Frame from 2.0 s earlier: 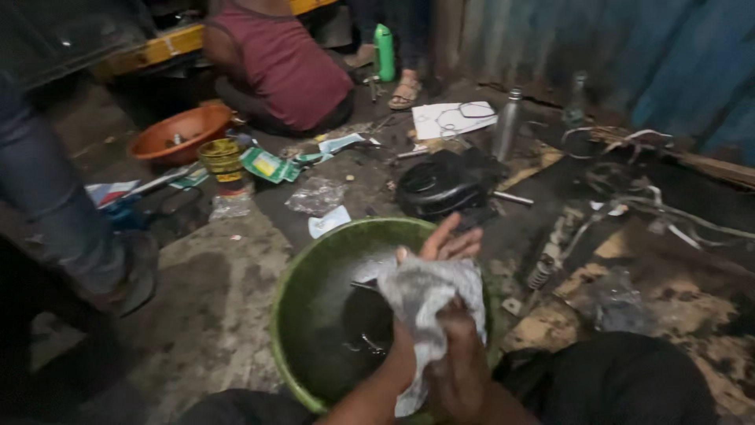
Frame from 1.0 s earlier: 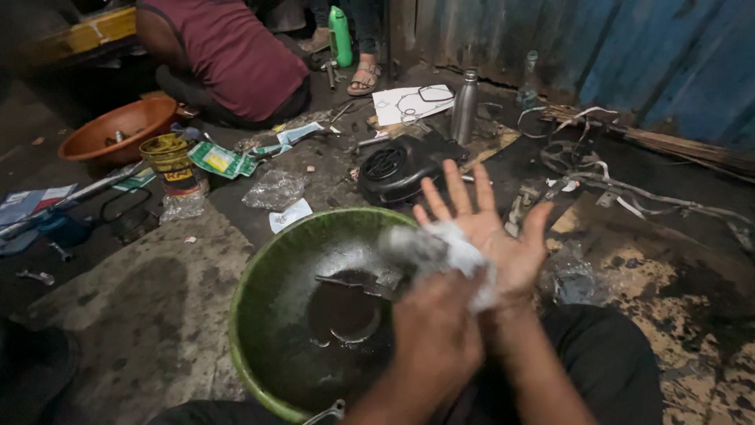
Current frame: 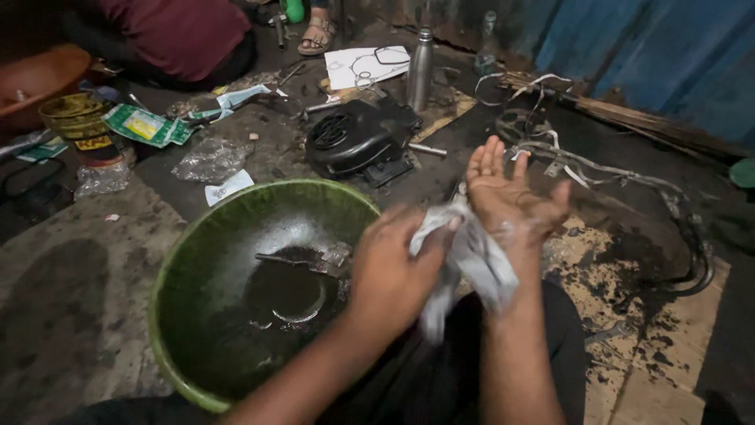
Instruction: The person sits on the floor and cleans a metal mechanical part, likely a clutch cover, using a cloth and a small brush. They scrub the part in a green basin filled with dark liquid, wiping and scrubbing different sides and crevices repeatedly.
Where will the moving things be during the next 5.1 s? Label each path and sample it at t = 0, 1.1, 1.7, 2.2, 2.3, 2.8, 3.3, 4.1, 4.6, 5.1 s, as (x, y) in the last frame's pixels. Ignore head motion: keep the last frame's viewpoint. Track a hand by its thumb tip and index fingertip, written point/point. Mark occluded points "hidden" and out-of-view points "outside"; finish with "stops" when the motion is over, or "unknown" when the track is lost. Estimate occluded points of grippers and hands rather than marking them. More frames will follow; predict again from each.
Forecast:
grey-white cloth rag: (466, 257) (524, 327) (412, 84) (478, 251) (487, 305) (392, 189) (515, 171) (396, 274) (397, 213) (464, 190)
left hand: (449, 261)/(449, 246) (530, 334)/(533, 323) (431, 107)/(414, 91) (483, 287)/(476, 266) (486, 331)/(481, 313) (400, 223)/(400, 224) (192, 188)/(324, 135) (390, 157)/(371, 69) (357, 203)/(380, 129) (361, 253)/(351, 131)
right hand: (569, 187)/(518, 152) (622, 185)/(576, 145) (575, 187)/(464, 114) (567, 183)/(479, 127) (594, 175)/(497, 110) (434, 185)/(377, 195) (496, 166)/(499, 163) (447, 230)/(452, 211) (388, 213)/(378, 212) (431, 188)/(427, 194)

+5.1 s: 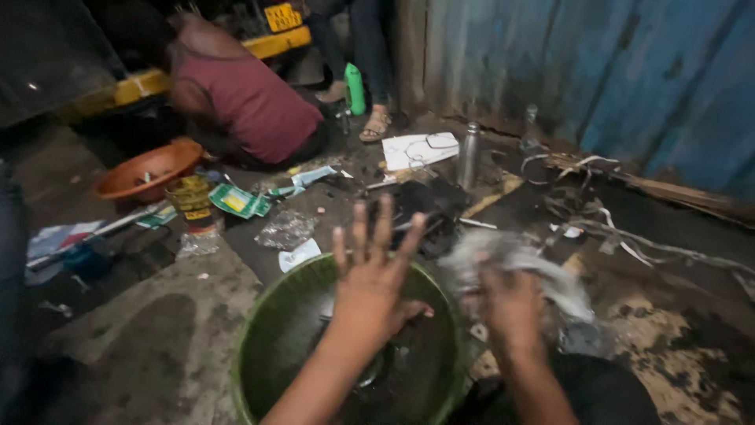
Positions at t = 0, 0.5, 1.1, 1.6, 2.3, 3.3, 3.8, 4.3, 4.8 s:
grey-white cloth rag: (513, 266) (462, 288) (550, 245) (434, 284) (575, 292) hidden hidden hidden hidden
silver metal engine cover: hidden hidden hidden hidden outside (379, 417) (353, 302) (281, 331) (275, 305)
small dark-handled brush: (395, 312) (395, 312) (395, 312) (395, 312) (395, 312) hidden hidden (370, 330) (393, 310)
left hand: (423, 316)/(420, 216) (404, 254)/(303, 177) (304, 257)/(385, 228) (388, 274)/(428, 255) outside (302, 400)/(281, 403) (299, 329)/(309, 280) (243, 358)/(243, 326) (259, 335)/(215, 300)
right hand: (483, 262)/(479, 268) (482, 293)/(466, 286) (561, 248)/(555, 232) (430, 293)/(420, 289) (617, 269)/(590, 250) outside/(464, 379) (417, 266)/(396, 236) (389, 347)/(385, 327) (404, 311)/(414, 309)

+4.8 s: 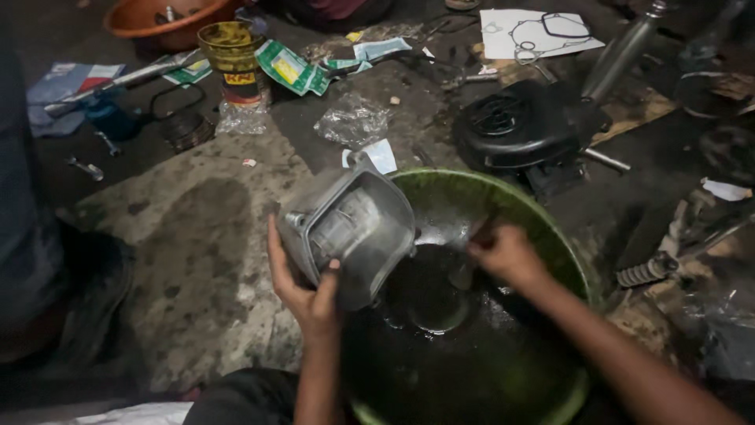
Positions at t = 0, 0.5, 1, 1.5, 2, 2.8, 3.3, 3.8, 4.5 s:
silver metal engine cover: (350, 234) (324, 235) (337, 244) (306, 235) (318, 233) (335, 243) stops
small dark-handled brush: (474, 250) (423, 271) (452, 283) (446, 318) (430, 324) (475, 292) (472, 283) (473, 284) (455, 278)
left hand: (333, 268)/(275, 219) (314, 260)/(254, 225) (322, 269)/(263, 236) (299, 261)/(240, 232) (313, 257)/(256, 225) (328, 262)/(279, 222) stops
right hand: (470, 248)/(480, 247) (417, 276)/(421, 270) (437, 277)/(432, 265) (456, 343)/(424, 319) (425, 346)/(430, 293) (419, 292)/(424, 290) (424, 276)/(427, 265) (442, 285)/(437, 270) (457, 300)/(449, 252)

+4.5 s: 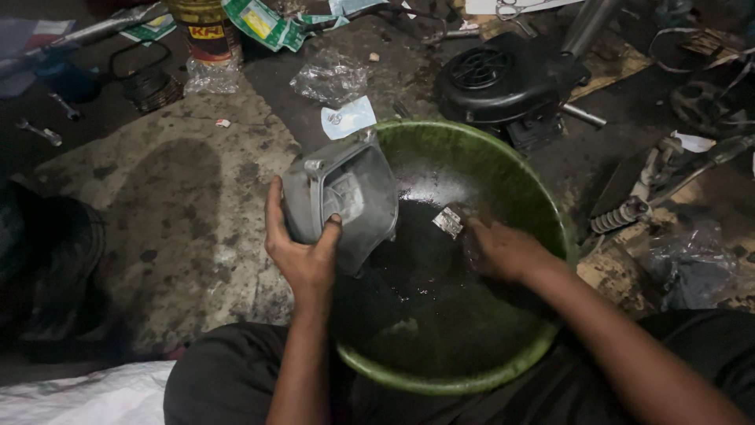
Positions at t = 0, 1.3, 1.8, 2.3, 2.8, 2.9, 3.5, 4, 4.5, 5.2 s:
silver metal engine cover: (342, 198) (385, 203) (393, 205) (400, 208) (407, 208) (407, 208) (385, 194) (399, 199) (408, 203) (400, 200)
small dark-handled brush: (478, 242) (436, 252) (465, 234) (452, 231) (437, 232) (438, 228) (444, 239) (441, 241) (460, 232) (435, 237)
left hand: (334, 219)/(277, 178) (381, 243)/(326, 182) (381, 255)/(330, 187) (388, 254)/(339, 184) (391, 253)/(342, 182) (390, 251)/(340, 182) (375, 246)/(314, 178) (385, 251)/(327, 184) (392, 251)/(340, 182) (388, 243)/(328, 175)
right hand: (473, 263)/(467, 211) (434, 279)/(422, 260) (472, 257)/(467, 251) (451, 257)/(450, 253) (441, 258)/(450, 262) (449, 264)/(452, 264) (468, 266)/(450, 239) (451, 233)/(447, 249) (462, 248)/(452, 236) (452, 261)/(425, 233)

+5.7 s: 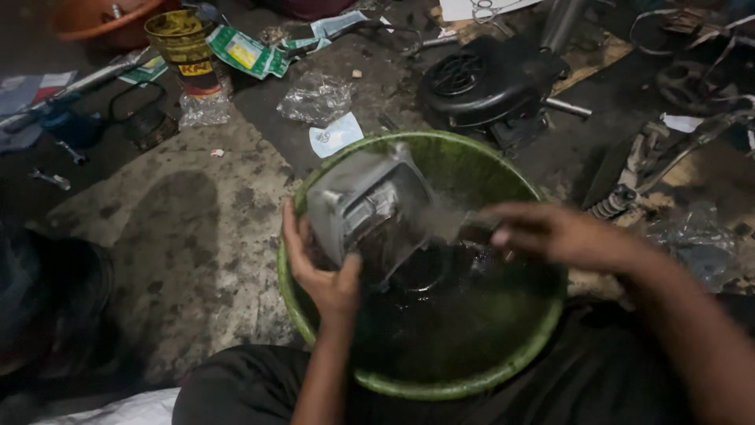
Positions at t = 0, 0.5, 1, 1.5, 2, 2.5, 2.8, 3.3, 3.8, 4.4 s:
silver metal engine cover: (369, 216) (426, 217) (458, 239) (385, 228) (371, 215) (383, 219) (386, 220) (388, 212) (396, 222) (390, 218)
small dark-handled brush: (474, 228) (511, 176) (545, 138) (486, 195) (440, 254) (444, 258) (439, 248) (423, 260) (435, 253) (438, 246)
left hand: (354, 254)/(286, 201) (414, 256)/(336, 212) (417, 267)/(399, 206) (361, 251)/(325, 200) (368, 247)/(296, 197) (381, 255)/(315, 202) (381, 256)/(317, 202) (378, 251)/(310, 194) (385, 258)/(321, 201) (380, 260)/(314, 199)
right hand: (492, 240)/(473, 216) (511, 184)/(492, 196) (515, 170)/(530, 146) (506, 213)/(496, 187) (441, 284)/(429, 266) (460, 276)/(442, 260) (459, 265)/(461, 256) (447, 292)/(441, 269) (456, 270)/(455, 268) (453, 269)/(454, 263)

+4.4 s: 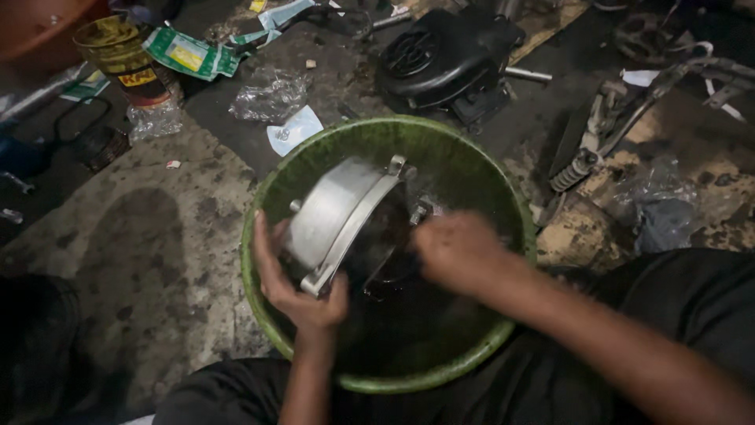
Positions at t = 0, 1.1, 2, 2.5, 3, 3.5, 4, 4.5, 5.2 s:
silver metal engine cover: (344, 222) (344, 221) (344, 222) (401, 214) (417, 249) (373, 236) (326, 228) (345, 226) (371, 213)
small dark-handled brush: (403, 242) (393, 265) (487, 142) (484, 132) (417, 188) (466, 140) (394, 266) (414, 245) (393, 252)
left hand: (339, 266)/(260, 212) (334, 259)/(265, 208) (308, 256)/(251, 213) (359, 257)/(332, 186) (401, 283)/(370, 202) (336, 256)/(312, 212) (311, 262)/(254, 218) (337, 262)/(274, 211) (352, 243)/(317, 196)
right hand: (421, 264)/(421, 258) (422, 295)/(403, 285) (471, 175)/(485, 174) (463, 168)/(472, 182) (451, 214)/(436, 177) (490, 174)/(486, 138) (409, 273)/(435, 267) (429, 250)/(445, 260) (418, 267)/(421, 270)

